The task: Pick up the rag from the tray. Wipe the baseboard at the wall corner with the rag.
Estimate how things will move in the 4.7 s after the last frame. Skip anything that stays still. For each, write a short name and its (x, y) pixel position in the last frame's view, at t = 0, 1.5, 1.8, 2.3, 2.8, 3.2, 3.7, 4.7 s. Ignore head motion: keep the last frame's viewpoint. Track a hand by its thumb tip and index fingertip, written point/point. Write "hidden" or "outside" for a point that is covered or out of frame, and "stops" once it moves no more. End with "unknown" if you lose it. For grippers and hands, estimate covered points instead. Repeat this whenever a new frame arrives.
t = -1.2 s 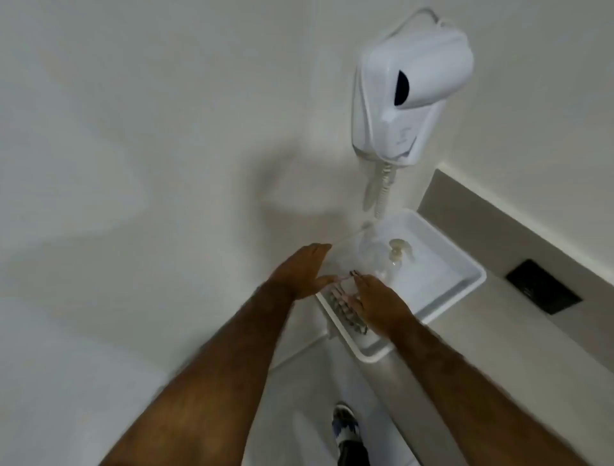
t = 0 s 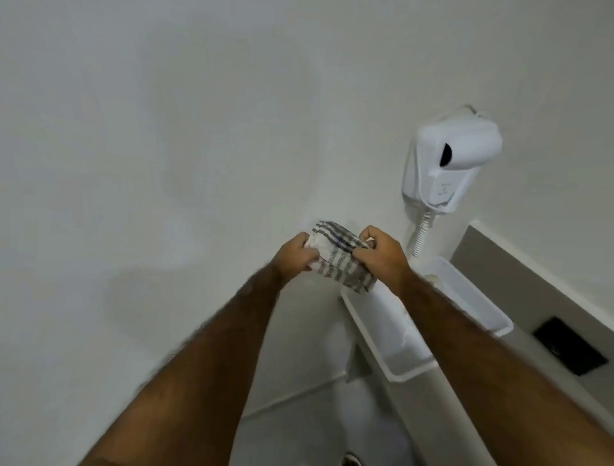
striped rag: (340, 255) (168, 401) (190, 436) (224, 451) (207, 439) (197, 443) (221, 436) (236, 429)
left hand: (320, 257)/(316, 250) (158, 402)/(164, 394) (187, 433)/(190, 425) (223, 452)/(222, 450) (211, 441)/(203, 438) (200, 444)/(193, 445) (219, 434)/(215, 435) (236, 426)/(232, 423)
right hand: (361, 257)/(363, 255) (187, 387)/(188, 381) (203, 420)/(201, 411) (217, 398)/(203, 398) stops

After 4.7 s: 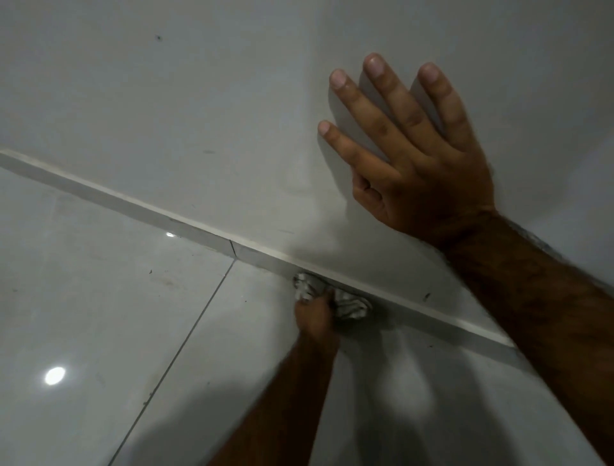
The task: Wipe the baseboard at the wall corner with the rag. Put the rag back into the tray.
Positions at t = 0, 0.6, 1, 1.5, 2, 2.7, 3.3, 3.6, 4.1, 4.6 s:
striped rag: (333, 297) (278, 273) (311, 290) (330, 297) (241, 259) (302, 278) hidden hidden hidden hidden
left hand: (334, 293)/(327, 283) (282, 272)/(284, 268) (310, 282)/(304, 276) (332, 289)/(324, 278) (242, 251)/(221, 245) (289, 259)/(288, 260) unknown
right hand: (376, 139)/(345, 99) (375, 143)/(344, 103) (370, 141)/(346, 104) (351, 145)/(345, 110) (353, 143)/(346, 112) (359, 134)/(341, 103) unknown

